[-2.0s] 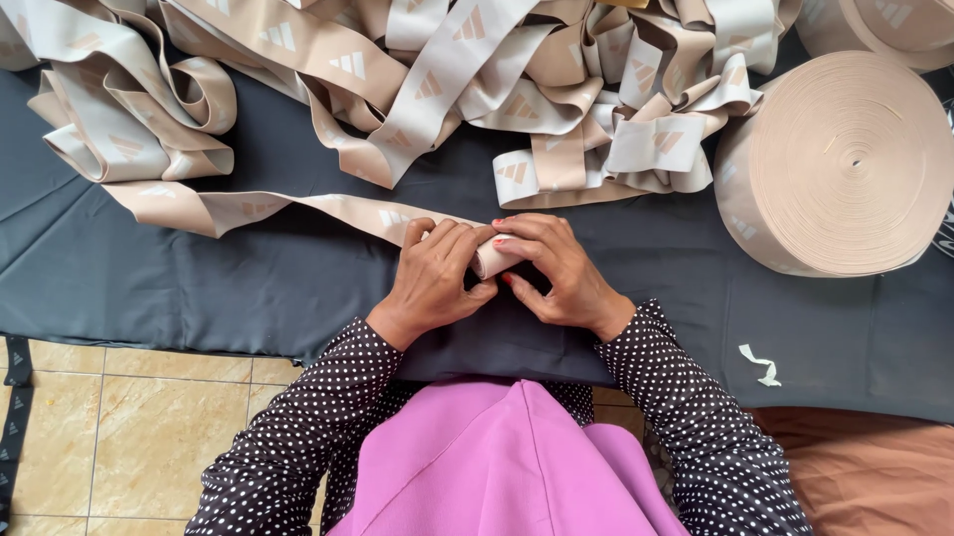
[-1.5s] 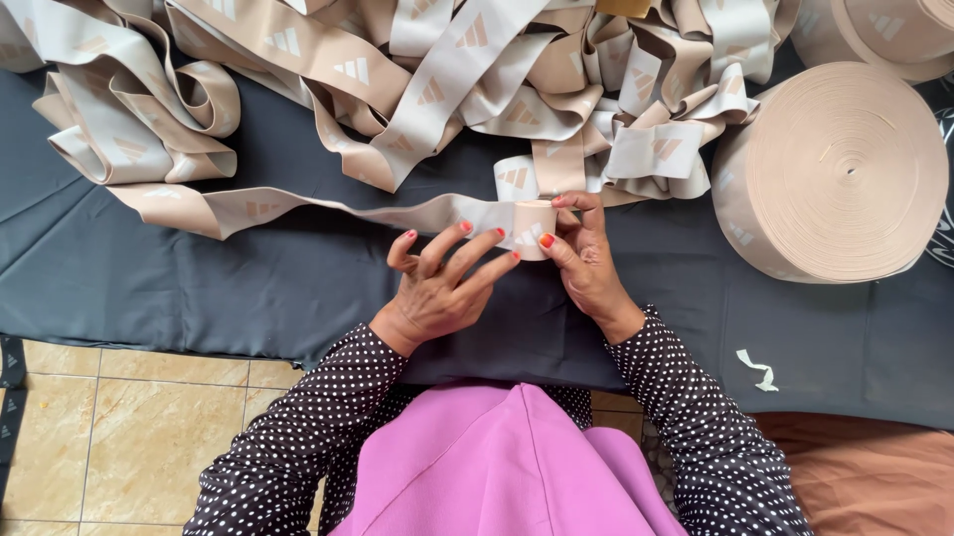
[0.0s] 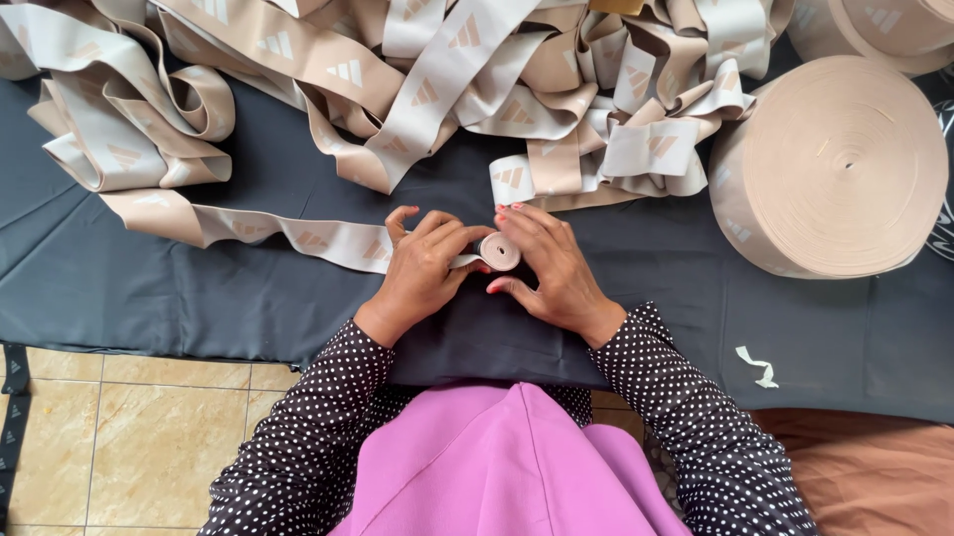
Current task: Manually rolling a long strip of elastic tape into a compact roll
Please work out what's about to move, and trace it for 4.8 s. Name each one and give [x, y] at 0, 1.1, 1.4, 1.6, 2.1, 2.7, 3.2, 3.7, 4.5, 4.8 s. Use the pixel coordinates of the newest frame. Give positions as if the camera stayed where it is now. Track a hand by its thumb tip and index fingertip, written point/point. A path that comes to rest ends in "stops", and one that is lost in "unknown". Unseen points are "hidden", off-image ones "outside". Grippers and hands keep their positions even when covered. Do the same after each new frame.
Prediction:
left hand: [490, 265]/[487, 232] [480, 268]/[477, 246] [481, 271]/[474, 254] [481, 265]/[473, 255] [473, 260]/[480, 233] [475, 253]/[474, 245] [479, 258]/[485, 233] [477, 261]/[479, 230] [472, 249]/[468, 246] [463, 243]/[467, 238]
right hand: [484, 287]/[494, 222] [503, 262]/[513, 218] [488, 285]/[508, 226] [490, 277]/[508, 227] [494, 268]/[497, 232] [490, 276]/[495, 232] [484, 281]/[505, 215] [494, 262]/[517, 229] [489, 271]/[506, 236] [491, 273]/[500, 239]

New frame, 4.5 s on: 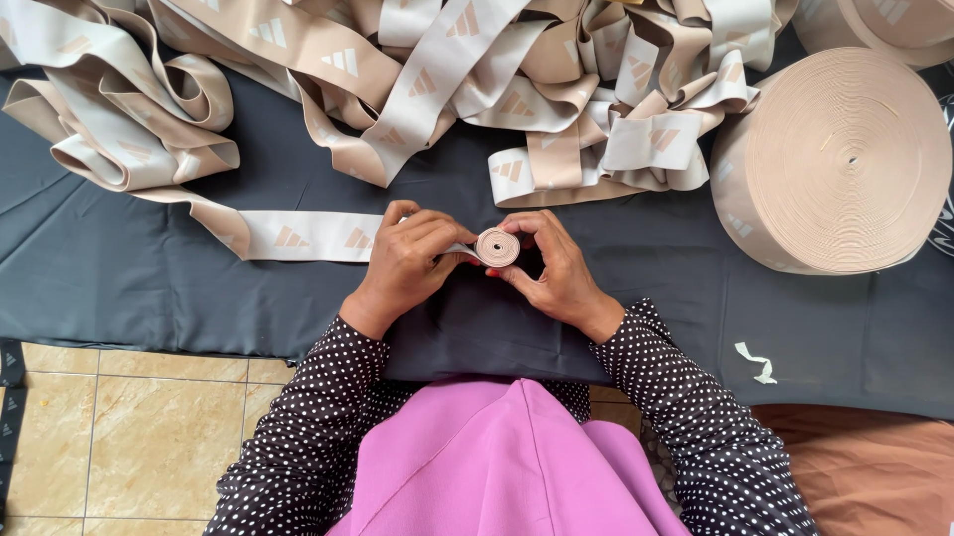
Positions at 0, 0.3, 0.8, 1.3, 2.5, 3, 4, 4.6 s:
left hand: [472, 246]/[468, 242] [463, 239]/[466, 234] [456, 231]/[456, 256] [464, 259]/[486, 219] [485, 266]/[472, 220] [495, 267]/[478, 230] [491, 256]/[483, 229] [495, 261]/[481, 222]
right hand: [489, 268]/[507, 232] [491, 270]/[500, 235] [489, 269]/[496, 236] [496, 261]/[498, 229] [472, 303]/[464, 242] [478, 285]/[506, 211] [490, 263]/[501, 217] [498, 260]/[507, 202]

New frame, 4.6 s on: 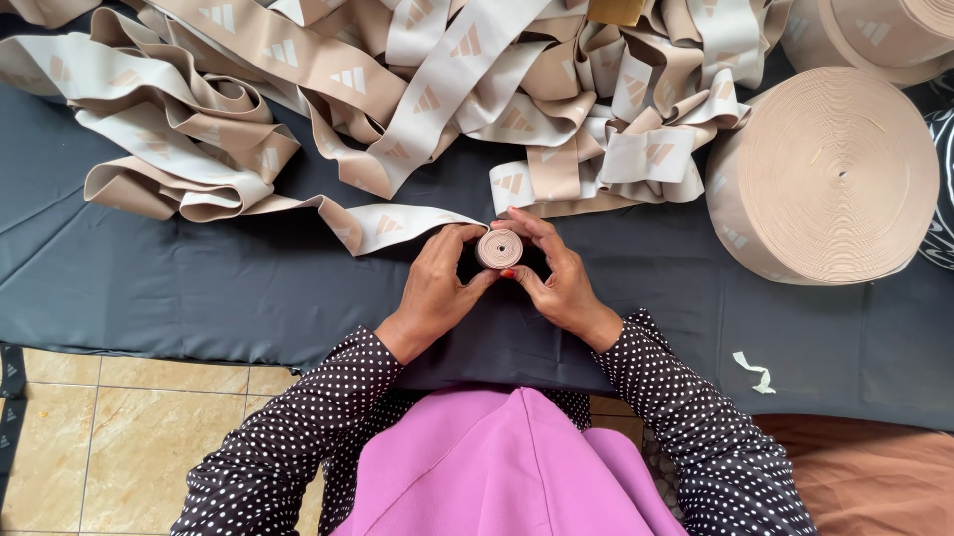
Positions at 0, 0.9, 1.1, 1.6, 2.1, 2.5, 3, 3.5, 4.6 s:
small roll of beige elastic tape: [499, 249] [497, 255] [497, 257] [487, 267] [501, 251] [507, 259] [502, 255] [502, 256] [494, 257]
left hand: [498, 270]/[485, 231] [514, 278]/[495, 238] [509, 272]/[490, 233] [501, 279]/[489, 233] [499, 269]/[465, 212] [498, 279]/[489, 223] [488, 272]/[492, 236] [486, 273]/[485, 241] [488, 276]/[481, 247]
right hand: [501, 268]/[511, 212] [521, 246]/[524, 203] [522, 244]/[517, 205] [488, 289]/[487, 249] [507, 271]/[507, 231] [491, 285]/[496, 227] [495, 273]/[505, 229] [491, 276]/[500, 233] [475, 312]/[481, 248]

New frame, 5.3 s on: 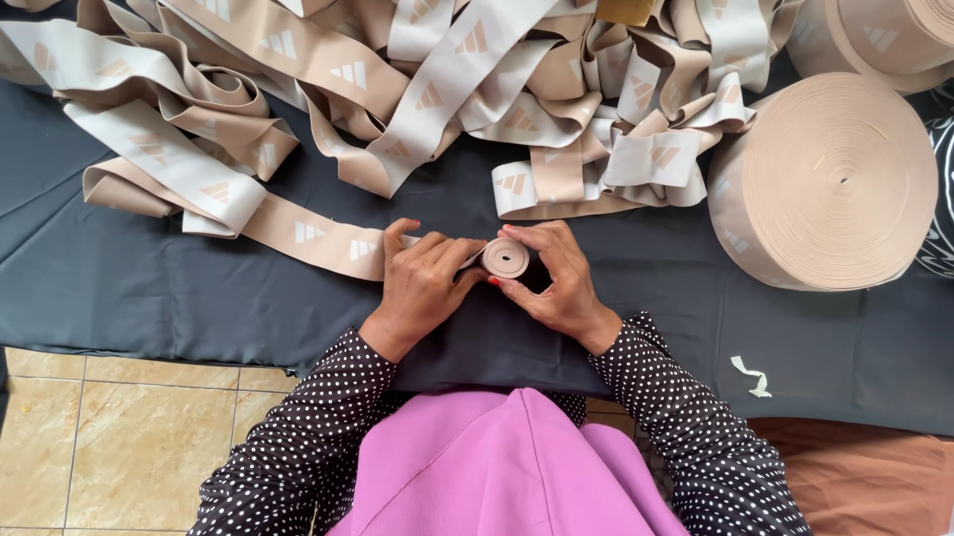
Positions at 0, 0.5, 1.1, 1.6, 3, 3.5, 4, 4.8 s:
left hand: [485, 265]/[480, 246] [494, 273]/[481, 253] [487, 270]/[483, 241] [482, 258]/[477, 257] [471, 261]/[466, 256] [480, 266]/[466, 259] [476, 267]/[473, 254] [482, 268]/[466, 260]
right hand: [493, 279]/[505, 227] [487, 282]/[508, 229] [501, 284]/[501, 229] [495, 276]/[514, 237] [489, 277]/[488, 238] [487, 286]/[483, 238] [490, 279]/[497, 244] [495, 280]/[511, 226]

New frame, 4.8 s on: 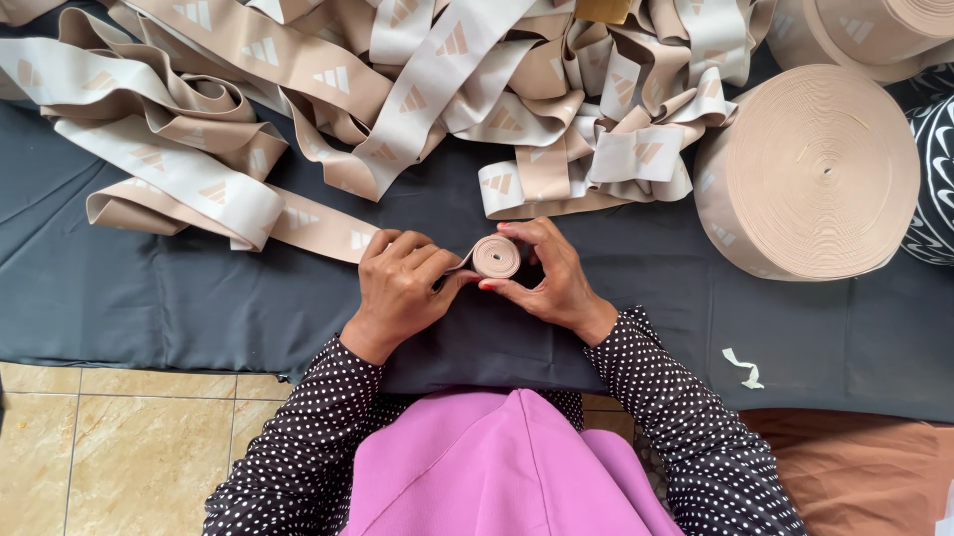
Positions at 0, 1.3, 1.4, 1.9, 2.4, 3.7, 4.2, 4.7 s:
left hand: [474, 269]/[458, 262] [468, 265]/[462, 258] [469, 264]/[464, 259] [475, 280]/[466, 262] [463, 263]/[459, 265] [471, 270]/[466, 258] [483, 288]/[471, 264] [445, 277]/[443, 268]
right hand: [488, 281]/[501, 226] [481, 279]/[489, 228] [478, 282]/[487, 224] [485, 297]/[480, 246] [478, 292]/[496, 247] [483, 280]/[486, 224] [475, 309]/[489, 248] [477, 288]/[487, 242]

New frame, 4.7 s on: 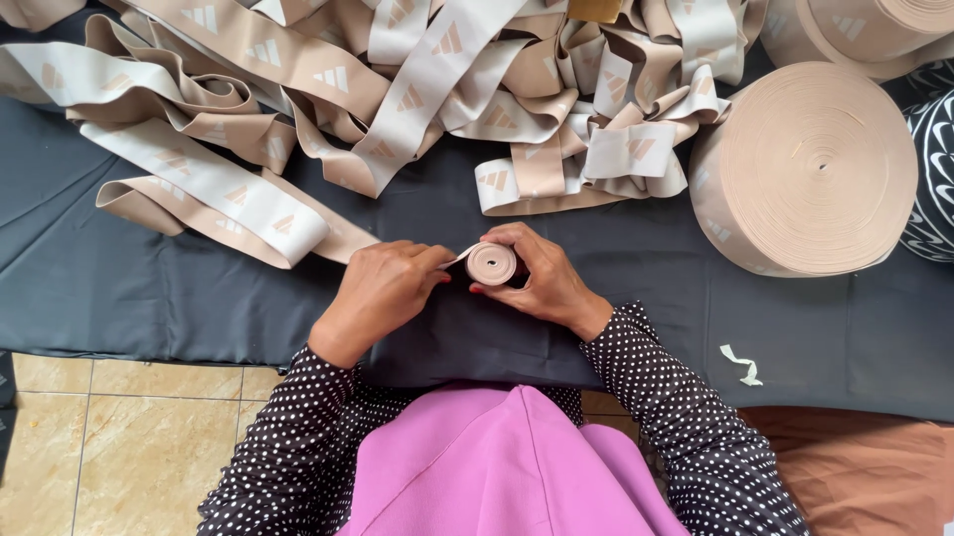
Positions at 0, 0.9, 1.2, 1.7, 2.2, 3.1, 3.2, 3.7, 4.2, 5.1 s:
left hand: [444, 275]/[441, 266] [210, 284]/[173, 240] [430, 302]/[427, 235] [471, 252]/[471, 244] [480, 272]/[477, 241] [476, 271]/[472, 238] [475, 272]/[472, 238] [474, 266]/[468, 234] [475, 272]/[464, 239] [467, 272]/[457, 270]
right hand: [475, 285]/[484, 240] [477, 271]/[507, 232] [476, 274]/[507, 232] [479, 272]/[502, 235] [473, 288]/[496, 237] [475, 288]/[485, 211] [477, 290]/[484, 207] [482, 274]/[483, 220] [481, 282]/[482, 224] [487, 293]/[490, 241]

